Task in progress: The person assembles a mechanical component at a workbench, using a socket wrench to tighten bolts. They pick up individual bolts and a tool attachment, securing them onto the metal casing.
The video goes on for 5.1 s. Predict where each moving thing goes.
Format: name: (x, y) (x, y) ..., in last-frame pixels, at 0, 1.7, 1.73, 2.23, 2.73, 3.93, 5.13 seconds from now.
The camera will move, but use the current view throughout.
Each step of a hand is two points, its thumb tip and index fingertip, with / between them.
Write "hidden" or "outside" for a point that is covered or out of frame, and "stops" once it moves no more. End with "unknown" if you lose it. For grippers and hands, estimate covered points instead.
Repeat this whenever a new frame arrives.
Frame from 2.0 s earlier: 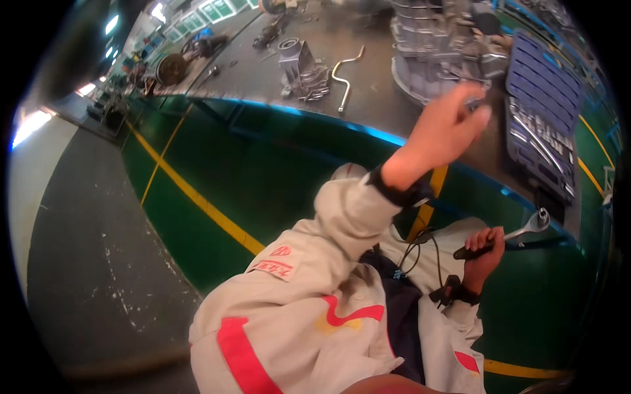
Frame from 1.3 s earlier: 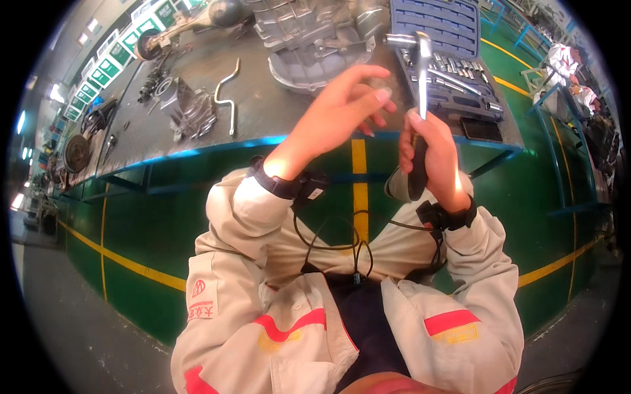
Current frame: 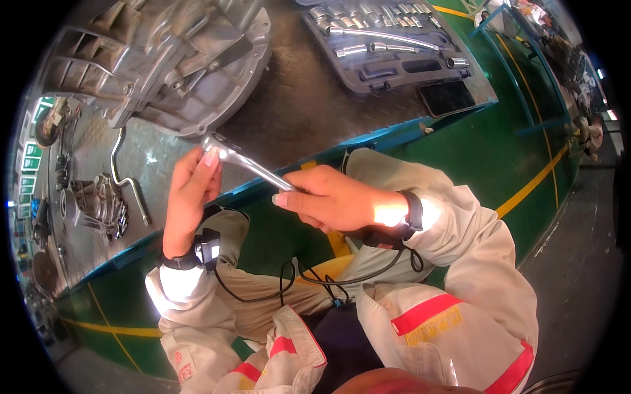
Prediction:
ratchet wrench with black handle: (281, 183) (345, 91) (349, 82) (371, 38) (435, 85) (332, 129) (312, 175)
small chrome socket: (210, 151) (237, 183) (238, 185) (239, 175) (239, 165) (234, 203) (203, 204)
short chrome extension bar: (392, 47) (392, 47) (392, 47) (360, 49) (298, 112) (247, 162) (235, 172)
left hand: (210, 152)/(218, 168) (242, 194)/(245, 187) (244, 192)/(247, 186) (250, 183)/(255, 173) (253, 177)/(251, 157) (265, 192)/(257, 147) (237, 188)/(226, 175)
right hand: (277, 198)/(299, 210) (331, 112)/(341, 100) (347, 91)/(357, 80) (387, 42)/(383, 32) (340, 75)/(346, 43) (268, 134)/(285, 87) (297, 106)/(285, 184)

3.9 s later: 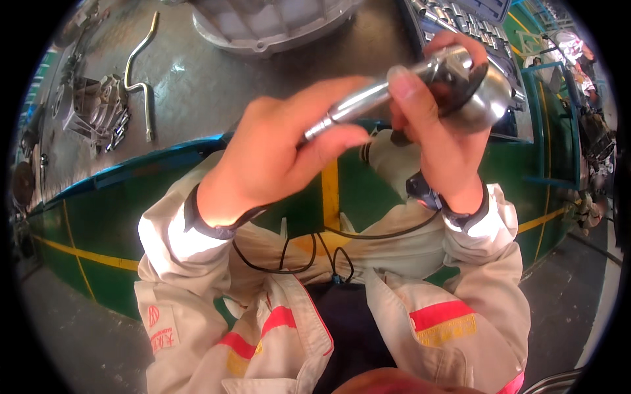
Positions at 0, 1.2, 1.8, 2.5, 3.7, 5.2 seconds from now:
ratchet wrench with black handle: (463, 106) (411, 139) (370, 166) (320, 146) (317, 137) (366, 119)
small chrome socket: (308, 136) (259, 124) (273, 25) outside outside outside
short chrome extension bar: (385, 91) (353, 93) (370, 50) (374, 28) (355, 25) (382, 27)
left hand: (360, 136)/(363, 84) (304, 121)/(297, 101) (290, 99)/(287, 43) (283, 202)/(284, 167) (296, 179)/(304, 141) (275, 119)/(279, 121)
right hand: (395, 76)/(425, 41) (426, 65)/(369, 137) (425, 110)/(383, 129) (422, 80)/(391, 83) (368, 63)/(348, 87) (342, 84)/(350, 91)

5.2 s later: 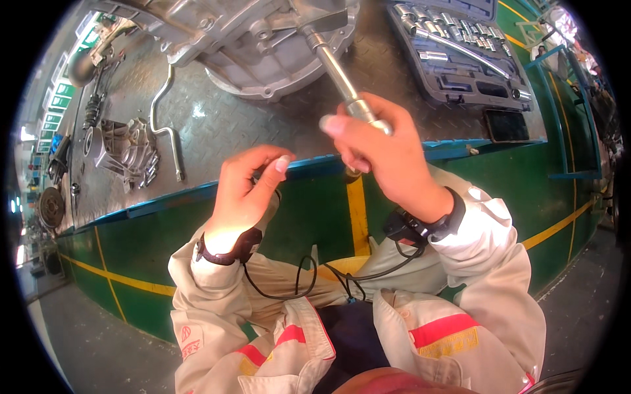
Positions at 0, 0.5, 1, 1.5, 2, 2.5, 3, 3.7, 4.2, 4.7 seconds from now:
ratchet wrench with black handle: (359, 156) (368, 132) (304, 158) (296, 152) (308, 153) (296, 161) (337, 155) (306, 171) stops
small chrome socket: (314, 40) (313, 40) (299, 39) (298, 41) (316, 38) (314, 35) (323, 37) (320, 42) stops
short chrome extension bar: (341, 81) (336, 81) (311, 72) (303, 69) (321, 75) (324, 77) (343, 75) stops
left hand: (285, 160)/(291, 160) (291, 165)/(298, 162) (307, 171)/(299, 187) (307, 163)/(295, 181) (293, 166)/(281, 182) (241, 203)/(258, 151) (275, 168)/(281, 150) (183, 136)/(212, 140) (187, 134)/(216, 139) (196, 135)/(225, 141)
right hand: (332, 128)/(344, 131) (331, 115)/(338, 131) (414, 92)/(423, 86) (480, 120)/(498, 124) (358, 138)/(360, 103) (326, 115)/(317, 105) (337, 106)/(336, 94) (364, 97)/(340, 100) (364, 98)/(338, 97) (356, 101)/(338, 100)

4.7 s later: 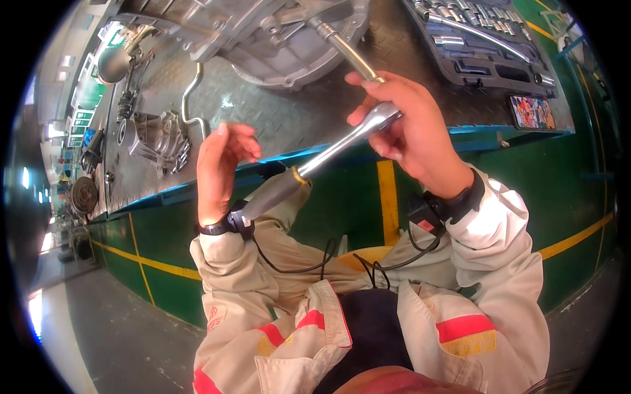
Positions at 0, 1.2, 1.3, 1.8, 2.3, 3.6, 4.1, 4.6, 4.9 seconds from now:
ratchet wrench with black handle: (320, 160) (382, 151) (381, 152) (376, 160) (385, 158) (398, 187) (402, 175) (436, 68) (442, 37)
small chrome socket: (325, 31) (393, 43) (391, 42) (387, 41) (366, 22) hidden hidden hidden hidden
short chrome extension bar: (355, 59) (410, 71) (407, 71) (403, 71) (406, 64) (336, 155) (332, 151) (330, 144) (324, 152)
left hand: (220, 126)/(249, 132) (354, 182)/(353, 177) (354, 188)/(352, 183) (354, 195)/(349, 183) (359, 192)/(354, 169) (318, 150)/(324, 152) (326, 153)/(326, 157) (315, 154)/(317, 155) (312, 158)/(313, 157)
right hand: (368, 87)/(353, 87) (429, 89)/(403, 95) (428, 89)/(401, 94) (433, 90)/(396, 91) (443, 104)/(403, 90) (385, 136)/(349, 179) (402, 114)/(388, 159) (495, 26)/(478, 24) (492, 21)/(477, 19)

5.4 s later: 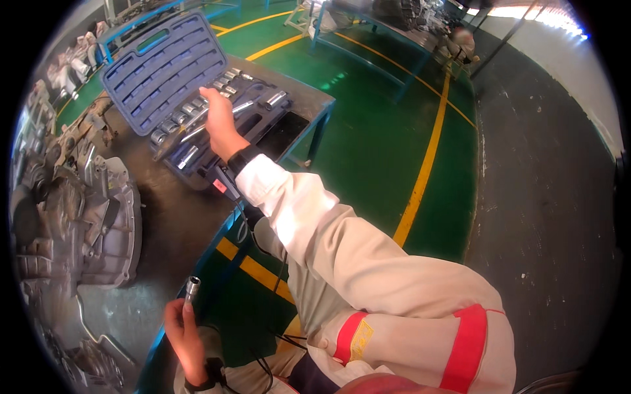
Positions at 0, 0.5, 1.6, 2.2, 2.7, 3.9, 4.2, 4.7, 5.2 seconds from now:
ratchet wrench with black handle: (185, 132) hidden hidden hidden hidden (180, 145) stops
short chrome extension bar: (189, 297) (180, 305) (207, 318) (209, 312) (207, 310) (153, 260) stops
left hand: (188, 305)/(189, 305) (190, 305)/(191, 306) (203, 326)/(203, 328) (205, 319)/(204, 319) (208, 318)/(207, 317) (133, 267)/(135, 254) (139, 263)/(148, 247) (137, 258)/(147, 244) (139, 254)/(152, 245)
right hand: (208, 87)/(200, 94) (160, 253)/(101, 71) (200, 239)/(164, 191) (239, 321)/(184, 275) (224, 308)/(157, 254) (166, 276)/(179, 292) (163, 275)/(175, 290) (160, 270)/(169, 291) (163, 285)/(169, 279)

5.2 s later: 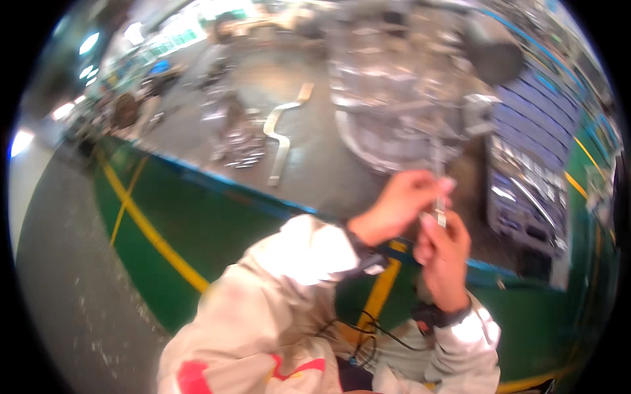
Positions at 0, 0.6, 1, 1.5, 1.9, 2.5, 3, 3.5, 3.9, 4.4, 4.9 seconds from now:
small chrome socket: (436, 153) (443, 155) (448, 158) (441, 156) (436, 156) stops
left hand: (447, 181)/(447, 189) (449, 179)/(454, 181) (453, 184)/(459, 182) (442, 179)/(451, 180) (435, 177)/(443, 176) (440, 174)/(452, 175) (441, 180)/(451, 177) (436, 181)/(446, 180) (438, 186)/(447, 177) (434, 178)/(443, 182) (433, 175)/(449, 175)
right hand: (429, 218)/(433, 221) (443, 214)/(435, 220) (453, 220)/(447, 222) (445, 217)/(434, 218) (436, 219)/(429, 217) (444, 220)/(430, 222) (443, 220)/(430, 222) (445, 216)/(426, 221) (449, 213)/(429, 220) (436, 216)/(422, 218) (445, 217)/(427, 219)

